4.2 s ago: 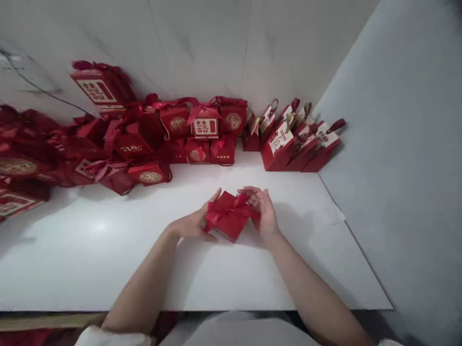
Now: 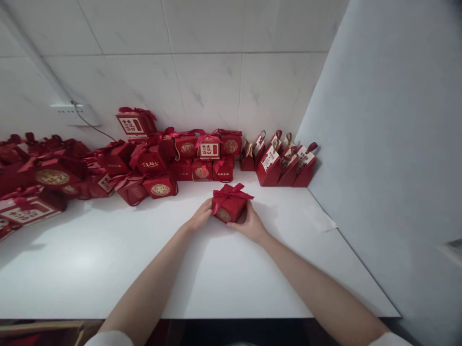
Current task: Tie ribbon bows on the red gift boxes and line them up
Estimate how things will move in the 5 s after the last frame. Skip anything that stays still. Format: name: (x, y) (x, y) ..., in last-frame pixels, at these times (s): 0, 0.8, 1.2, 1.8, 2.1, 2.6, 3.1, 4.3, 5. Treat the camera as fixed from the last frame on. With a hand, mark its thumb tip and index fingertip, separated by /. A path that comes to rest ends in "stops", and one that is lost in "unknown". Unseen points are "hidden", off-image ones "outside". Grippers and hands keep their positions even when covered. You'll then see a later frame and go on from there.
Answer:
red gift box with gold emblem, gold lettering and ribbon bow: (230, 204) (232, 195) (235, 197) (231, 195) stops
left hand: (218, 210)/(224, 198) (219, 195)/(224, 184) (221, 196)/(226, 187) (217, 193)/(223, 185) (216, 193)/(224, 186) (217, 193)/(225, 186) (219, 195)/(222, 185) (213, 190)/(238, 202) (217, 195)/(219, 189)
right hand: (229, 223)/(241, 196) (244, 195)/(238, 187) (246, 197)/(245, 188) (243, 198)/(241, 186) (242, 199)/(241, 186) (243, 198)/(240, 188) (244, 201)/(244, 185) (241, 198)/(247, 186) (247, 195)/(239, 193)

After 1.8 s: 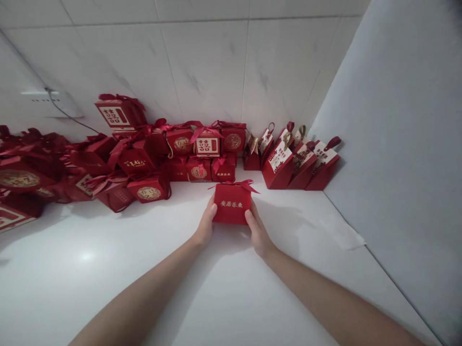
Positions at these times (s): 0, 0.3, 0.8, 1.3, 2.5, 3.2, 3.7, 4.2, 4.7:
red gift box with gold emblem, gold lettering and ribbon bow: (232, 203) (232, 203) (233, 203) (232, 203) (233, 203) (233, 204) (225, 212) (222, 223) (183, 333)
left hand: (215, 202)/(222, 190) (213, 200)/(224, 191) (214, 200)/(225, 191) (217, 203)/(221, 190) (209, 196)/(241, 210) (214, 202)/(218, 194) (211, 202)/(209, 196) (208, 213)/(211, 199) (200, 225)/(203, 214)
right hand: (247, 209)/(244, 191) (246, 210)/(245, 192) (248, 208)/(244, 194) (249, 213)/(249, 192) (246, 209)/(252, 191) (252, 204)/(242, 199) (255, 212)/(248, 210) (256, 196)/(241, 213) (253, 202)/(245, 219)

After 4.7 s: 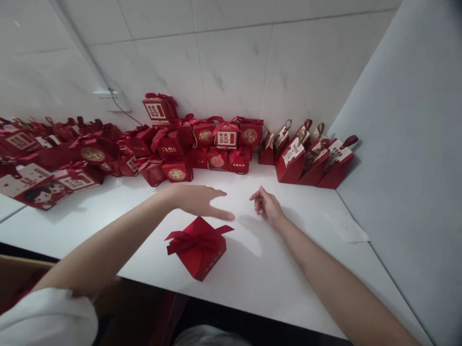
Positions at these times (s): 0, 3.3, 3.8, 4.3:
red gift box with gold emblem, gold lettering and ribbon bow: (200, 248) hidden (143, 174) (143, 174)
red double-happiness gift box with bow and rope handle: (153, 172) (153, 172) (151, 182) (205, 212)
right hand: (260, 186)/(251, 200) (247, 196)/(245, 206) (247, 196)/(244, 205) (251, 193)/(247, 200)

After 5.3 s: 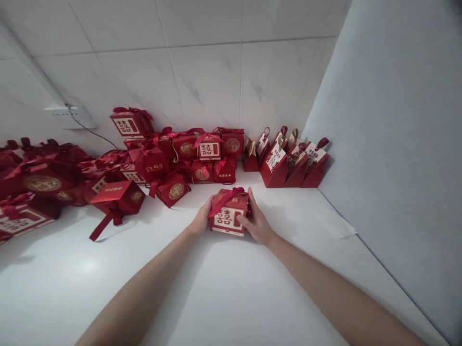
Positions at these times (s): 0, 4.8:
red double-happiness gift box with bow and rope handle: (230, 212) (246, 216)
left hand: (211, 199)/(224, 195) (224, 206)/(229, 211)

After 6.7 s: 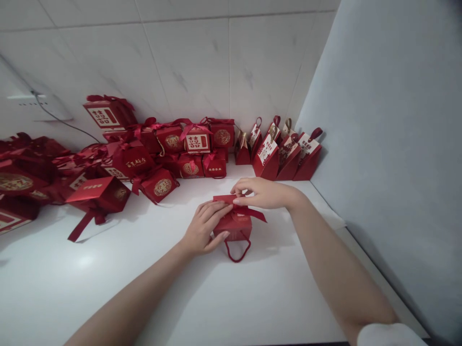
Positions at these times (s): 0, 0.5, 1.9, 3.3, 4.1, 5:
red double-happiness gift box with bow and rope handle: (232, 218) (233, 218) (237, 228) (228, 239) (222, 238) (220, 235)
left hand: (227, 232)/(233, 207) (228, 231)/(235, 210) (215, 221)/(218, 213) (207, 210)/(211, 207) (214, 211)/(216, 217) (210, 210)/(217, 221)
right hand: (235, 202)/(240, 203) (235, 202)/(239, 202) (241, 202)/(229, 206) (231, 223)/(226, 227) (229, 216)/(225, 219) (229, 213)/(230, 217)

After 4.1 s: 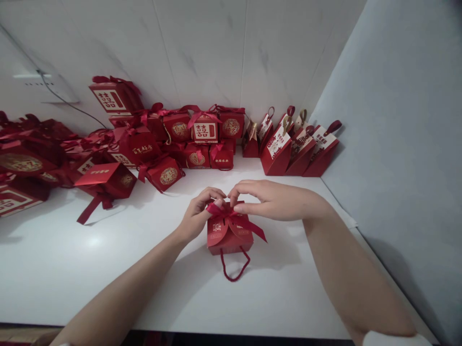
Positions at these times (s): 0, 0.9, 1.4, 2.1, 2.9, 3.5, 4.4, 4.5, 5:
left hand: (222, 202)/(223, 208) (217, 201)/(223, 212) (228, 214)/(202, 217) (224, 214)/(199, 215) (223, 205)/(207, 218) (222, 208)/(209, 217) (224, 221)/(205, 218) (223, 221)/(204, 217) (221, 220)/(205, 217)
right hand: (238, 208)/(234, 210) (238, 204)/(238, 209) (234, 200)/(231, 199) (243, 233)/(244, 238) (246, 205)/(240, 207) (236, 211)/(239, 212) (236, 212)/(242, 216) (236, 211)/(241, 216) (237, 210)/(245, 215)

